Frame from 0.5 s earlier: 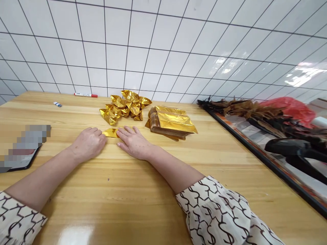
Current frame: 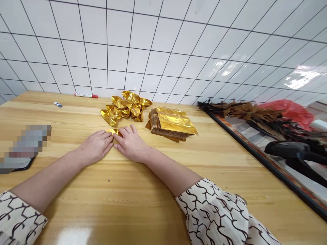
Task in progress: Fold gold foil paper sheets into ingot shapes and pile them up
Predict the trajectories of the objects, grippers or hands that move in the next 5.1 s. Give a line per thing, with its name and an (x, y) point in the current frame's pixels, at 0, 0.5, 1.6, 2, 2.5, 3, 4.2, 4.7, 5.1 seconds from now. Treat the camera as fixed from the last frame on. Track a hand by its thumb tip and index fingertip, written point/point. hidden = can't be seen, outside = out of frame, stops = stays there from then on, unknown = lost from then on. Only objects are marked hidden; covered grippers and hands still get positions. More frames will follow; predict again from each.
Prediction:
folded gold foil sheet: (114, 132) (117, 134) stops
left hand: (112, 142)/(113, 142) (109, 140)/(107, 144) (114, 143)/(118, 140) (116, 144)/(119, 140) (116, 143)/(117, 138) (116, 143)/(119, 137) (116, 143)/(115, 136) (111, 141)/(111, 138) (113, 141)/(116, 139)
right hand: (113, 144)/(113, 135) (126, 138)/(125, 141) (125, 140)/(121, 141) (126, 139)/(121, 140) (128, 139)/(125, 141) (118, 143)/(113, 131) (120, 142)/(119, 132) (123, 140)/(122, 136) (123, 139)/(124, 141)

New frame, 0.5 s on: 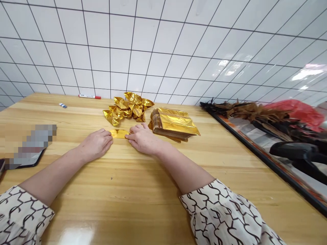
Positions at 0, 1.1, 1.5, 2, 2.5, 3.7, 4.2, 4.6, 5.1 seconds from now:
left hand: (111, 140)/(110, 144) (117, 143)/(120, 140) (118, 144)/(121, 140) (118, 143)/(120, 138) (119, 143)/(121, 138) (118, 143)/(117, 136) (114, 141)/(113, 138) (115, 141)/(118, 139) (115, 143)/(120, 140)
right hand: (128, 139)/(127, 141) (127, 140)/(123, 141) (128, 139)/(123, 140) (130, 139)/(127, 142) (120, 143)/(116, 132) (123, 142)/(121, 132) (125, 141)/(124, 136) (125, 139)/(126, 141) (124, 139)/(123, 139)

